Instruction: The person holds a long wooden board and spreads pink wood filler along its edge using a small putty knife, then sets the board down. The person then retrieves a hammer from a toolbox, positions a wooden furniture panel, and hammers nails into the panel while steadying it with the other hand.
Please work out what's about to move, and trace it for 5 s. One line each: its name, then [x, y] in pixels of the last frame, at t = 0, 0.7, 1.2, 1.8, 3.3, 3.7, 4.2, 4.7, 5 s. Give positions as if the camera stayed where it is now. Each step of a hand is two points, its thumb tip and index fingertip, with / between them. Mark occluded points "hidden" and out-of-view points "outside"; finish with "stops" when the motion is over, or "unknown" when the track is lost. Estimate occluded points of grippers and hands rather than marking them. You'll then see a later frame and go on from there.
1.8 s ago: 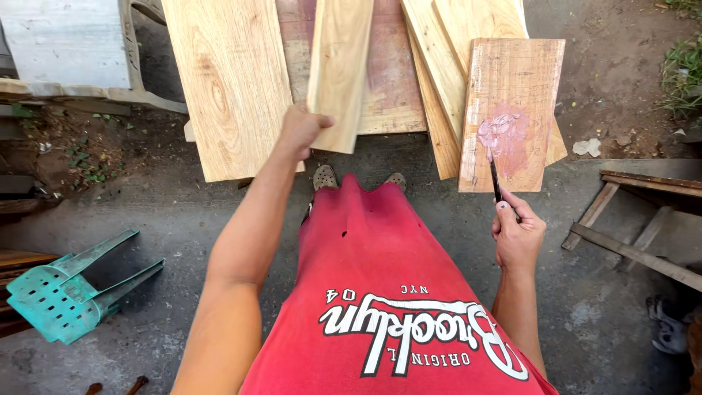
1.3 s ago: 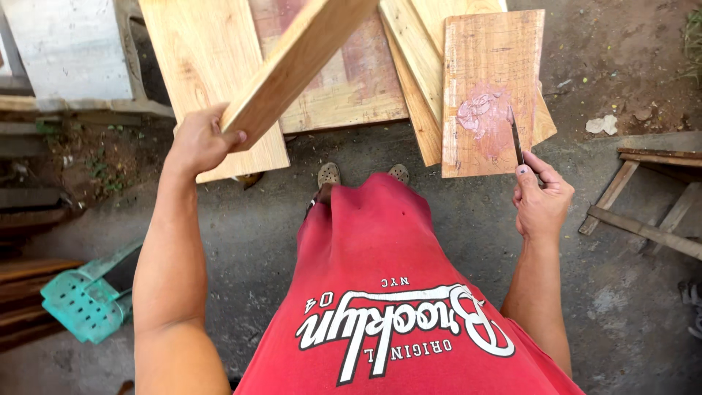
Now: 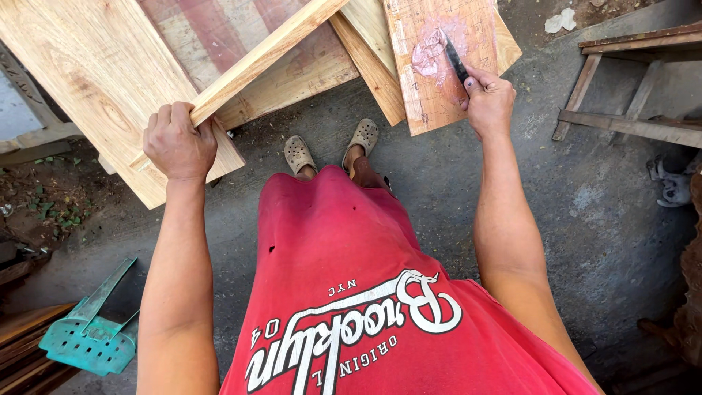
long light wooden board: [261, 64] [252, 56] [244, 54] [240, 55] [242, 62] [243, 60] [240, 66] stops
small putty knife with dark handle: [456, 61] [366, 31] [366, 29] [369, 25] [330, 46] [322, 48] [353, 27] [375, 18] [329, 43]
left hand: [208, 115]/[193, 119] [203, 110]/[181, 113] [192, 109]/[168, 105] [191, 109]/[168, 106] [195, 114]/[172, 113] stops
right hand: [466, 79]/[465, 65] [386, 55]/[380, 39] [372, 47]/[367, 22] [380, 59]/[374, 32] [350, 77]/[339, 51] [337, 84]/[322, 54] [373, 58]/[357, 28] [382, 52]/[382, 20] [344, 73]/[336, 47]

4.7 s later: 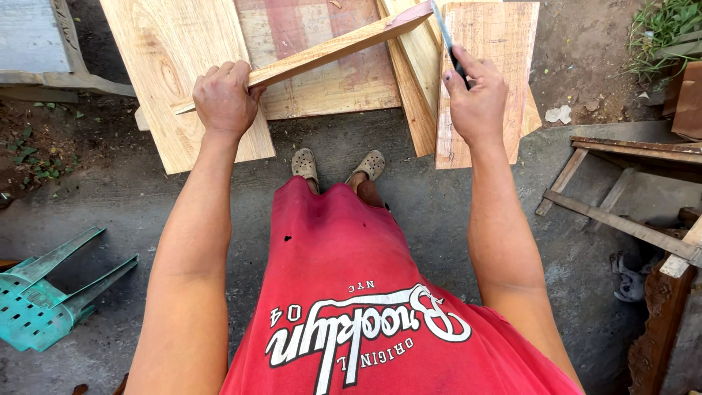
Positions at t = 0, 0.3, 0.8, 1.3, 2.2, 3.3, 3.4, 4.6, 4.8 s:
small putty knife with dark handle: [451, 46] [404, 57] [392, 54] [404, 55] [383, 71] [356, 74] [380, 67] [394, 57] [372, 67]
right hand: [448, 75]/[456, 50] [410, 85]/[409, 62] [395, 87]/[394, 57] [415, 76]/[413, 55] [399, 100]/[394, 74] [369, 108]/[365, 79] [391, 98]/[387, 72] [401, 84]/[399, 60] [379, 99]/[375, 75]

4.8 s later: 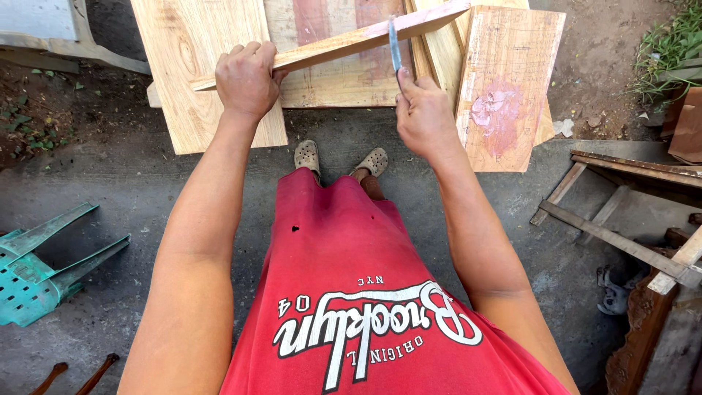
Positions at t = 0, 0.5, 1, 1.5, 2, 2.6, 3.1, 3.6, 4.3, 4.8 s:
long light wooden board: [335, 48] [333, 49] [336, 51] [339, 54] [346, 60] [343, 75] [340, 76] [346, 53] [339, 53] [344, 49]
small putty knife with dark handle: [397, 63] [408, 65] [385, 76] [457, 59] [478, 62] [492, 75] [487, 92] [508, 138] [487, 130] [434, 126]
left hand: [284, 72]/[268, 64] [283, 73]/[266, 62] [285, 74]/[269, 65] [287, 77]/[272, 68] [291, 83]/[275, 79] [294, 110]/[283, 95] [285, 109]/[279, 98] [280, 86]/[268, 75] [280, 79]/[267, 66] [285, 74]/[270, 60]
right hand: [400, 95]/[398, 71] [414, 97]/[416, 68] [403, 97]/[397, 71] [445, 87]/[448, 60] [483, 98]/[485, 73] [496, 95]/[494, 84] [501, 117]/[493, 91] [512, 157]/[516, 146] [489, 150]/[493, 137] [444, 147]/[443, 134]

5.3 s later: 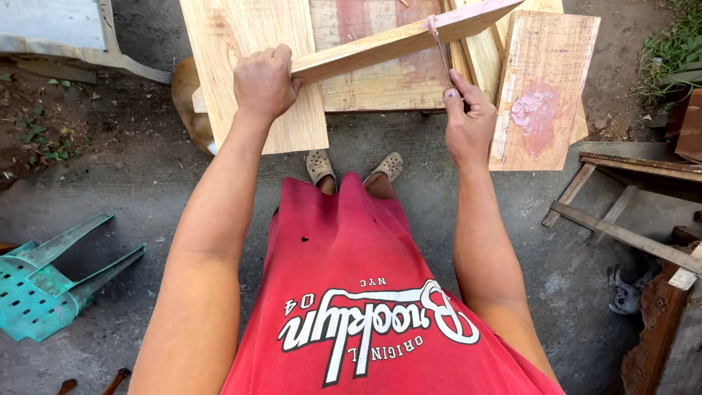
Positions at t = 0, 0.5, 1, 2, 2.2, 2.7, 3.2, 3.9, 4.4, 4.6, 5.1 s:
small putty knife with dark handle: [445, 64] [434, 73] [451, 67] [403, 75] [405, 62] [429, 57] [373, 81] [415, 73] [377, 80] [360, 88] [363, 86]
right hand: [450, 93]/[453, 73] [437, 105]/[440, 82] [458, 92]/[461, 70] [413, 99]/[412, 77] [410, 96]/[409, 69] [433, 81]/[433, 63] [382, 106]/[378, 88] [425, 101]/[423, 78] [386, 104]/[381, 84] [371, 112]/[365, 92] [367, 120]/[363, 94]

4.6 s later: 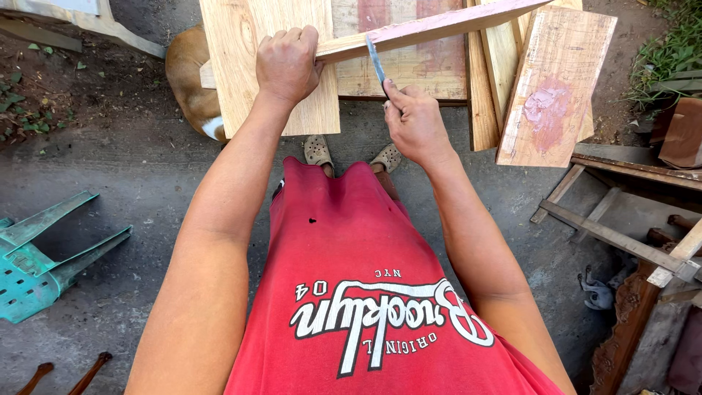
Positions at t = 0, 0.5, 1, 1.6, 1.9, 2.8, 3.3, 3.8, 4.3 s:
long light wooden board: [411, 33] [415, 32] [416, 33] [418, 35] [418, 33] [412, 36] [413, 36] [414, 36] [392, 37]
small putty knife with dark handle: [381, 76] [384, 74] [395, 68] [376, 73] [393, 77] [437, 62] [457, 58] [465, 51] [490, 119]
left hand: [317, 59]/[307, 47] [320, 60]/[310, 47] [320, 59]/[309, 47] [321, 62]/[311, 49] [322, 63]/[310, 50] [324, 61]/[312, 48] [322, 61]/[311, 48] [322, 63]/[309, 49] [305, 67]/[289, 54]
right hand: [390, 102]/[385, 80] [385, 110]/[384, 82] [402, 95]/[398, 74] [377, 108]/[377, 80] [404, 108]/[403, 85] [436, 90]/[439, 64] [455, 84]/[455, 60] [465, 82]/[465, 58] [492, 145]/[492, 132]

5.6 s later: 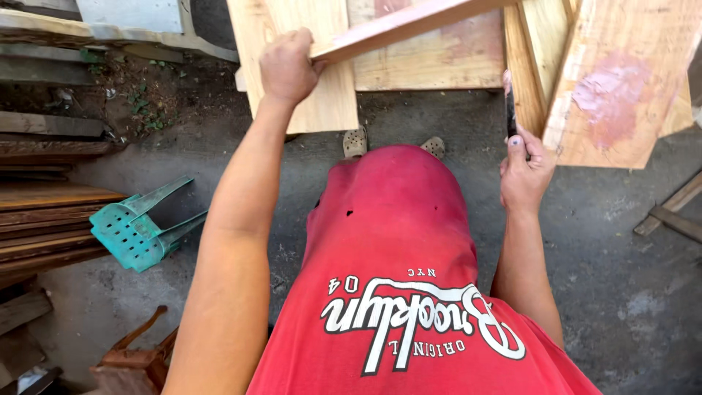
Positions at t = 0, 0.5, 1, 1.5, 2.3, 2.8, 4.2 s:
long light wooden board: [428, 20] [416, 8] [409, 11] [406, 14] [401, 19] [402, 17] [390, 18]
small putty knife with dark handle: [510, 112] [371, 71] [348, 66] [378, 52] [331, 70] [338, 73] [292, 83]
left hand: [323, 61]/[306, 45] [308, 53]/[295, 42] [307, 57]/[296, 44] [308, 62]/[296, 52] [304, 65]/[295, 54] [302, 66]/[293, 51] [298, 64]/[288, 51]
right hand: [513, 136]/[511, 125] [384, 98]/[382, 76] [361, 99]/[355, 72] [387, 77]/[387, 54] [337, 101]/[331, 73] [348, 96]/[345, 73] [301, 113]/[298, 89]

